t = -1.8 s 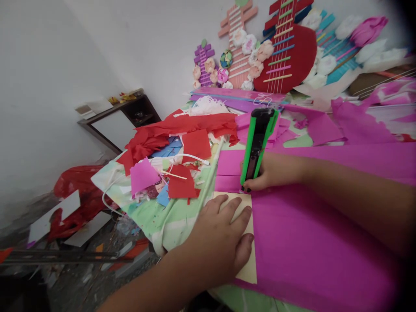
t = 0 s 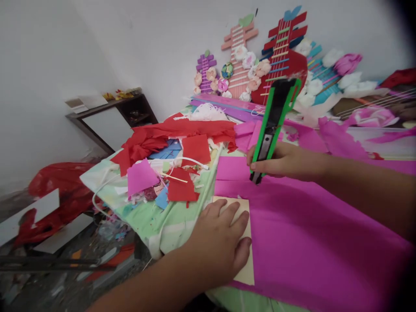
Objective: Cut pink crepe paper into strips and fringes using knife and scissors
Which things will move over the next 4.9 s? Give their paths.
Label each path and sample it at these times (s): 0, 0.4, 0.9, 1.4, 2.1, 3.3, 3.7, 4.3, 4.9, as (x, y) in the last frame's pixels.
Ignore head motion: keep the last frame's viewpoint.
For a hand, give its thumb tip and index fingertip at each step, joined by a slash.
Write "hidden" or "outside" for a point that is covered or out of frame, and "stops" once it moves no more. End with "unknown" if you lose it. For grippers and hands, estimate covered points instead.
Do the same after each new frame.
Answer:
green and black utility knife: (273, 128) (293, 165) (301, 169) (304, 169) (303, 169) (303, 154) (304, 176) (302, 178) (289, 182)
left hand: (248, 242)/(249, 216) (253, 243)/(250, 217) (250, 242)/(249, 220) (251, 243)/(250, 220) (250, 241)/(248, 221) (252, 247)/(249, 219) (253, 251)/(250, 210) (254, 253)/(252, 217) (253, 255)/(252, 220)
right hand: (250, 169)/(248, 169) (253, 179)/(250, 180) (252, 191)/(249, 189) (253, 192)/(249, 190) (253, 192)/(249, 191) (261, 175)/(256, 168) (253, 189)/(261, 190) (254, 194)/(263, 195) (250, 198)/(261, 197)

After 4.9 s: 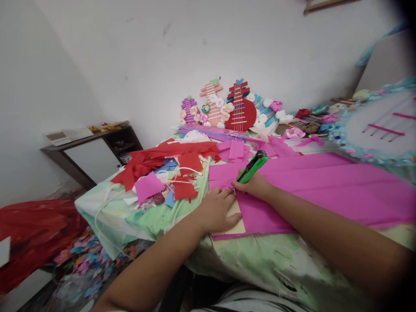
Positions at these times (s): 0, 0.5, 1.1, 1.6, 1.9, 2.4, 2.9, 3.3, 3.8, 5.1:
pale yellow card template: (233, 212) (232, 211) (231, 212) (231, 212) (229, 212) (224, 211) (225, 216) stops
left hand: (241, 216)/(237, 198) (241, 216)/(237, 198) (240, 216)/(236, 201) (239, 216)/(234, 202) (239, 217)/(234, 202) (233, 219)/(227, 196) (236, 220)/(237, 199) (238, 225)/(239, 201) stops

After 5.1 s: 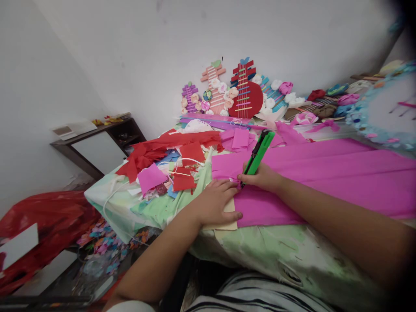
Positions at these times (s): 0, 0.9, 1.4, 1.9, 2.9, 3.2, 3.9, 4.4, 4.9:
green and black utility knife: (258, 155) (256, 156) (255, 157) (253, 158) (254, 158) (251, 160) (254, 157) stops
right hand: (237, 177)/(247, 178) (236, 179)/(245, 179) (236, 180)/(243, 180) (236, 183)/(244, 182) stops

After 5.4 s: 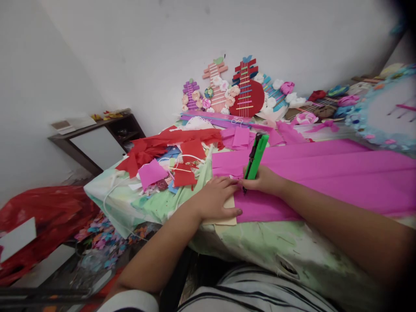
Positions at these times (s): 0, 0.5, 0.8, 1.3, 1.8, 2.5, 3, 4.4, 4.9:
right hand: (238, 183)/(245, 183) (240, 181)/(248, 181) (240, 184)/(245, 184) (240, 187)/(245, 187) (240, 182)/(247, 182) (241, 189)/(247, 187) (242, 193)/(249, 189) (244, 194)/(249, 192) (242, 190)/(253, 187)

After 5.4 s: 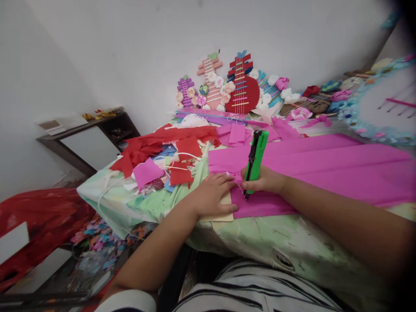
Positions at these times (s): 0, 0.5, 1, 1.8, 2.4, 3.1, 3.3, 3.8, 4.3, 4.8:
green and black utility knife: (256, 160) (252, 163) (258, 149) (264, 164) (261, 165) (260, 164) (259, 165) (262, 163) (260, 166) (264, 165)
right hand: (240, 188)/(248, 185) (240, 193)/(243, 189) (238, 180)/(249, 178) (243, 192)/(253, 190) (242, 193)/(249, 191) (242, 191)/(250, 189) (241, 192)/(249, 190) (242, 191)/(251, 189) (242, 195)/(248, 192) (244, 194)/(254, 191)

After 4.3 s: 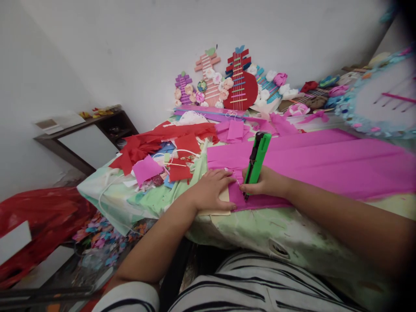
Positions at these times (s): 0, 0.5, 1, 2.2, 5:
green and black utility knife: (257, 161) (260, 159) (259, 164) (267, 155) (318, 169)
pale yellow card template: (224, 196) (223, 196) (223, 195) (223, 196) (211, 189)
right hand: (240, 190)/(245, 186) (242, 188)/(251, 185) (241, 193)/(248, 189) (243, 179)/(251, 180) (388, 267)/(336, 242)

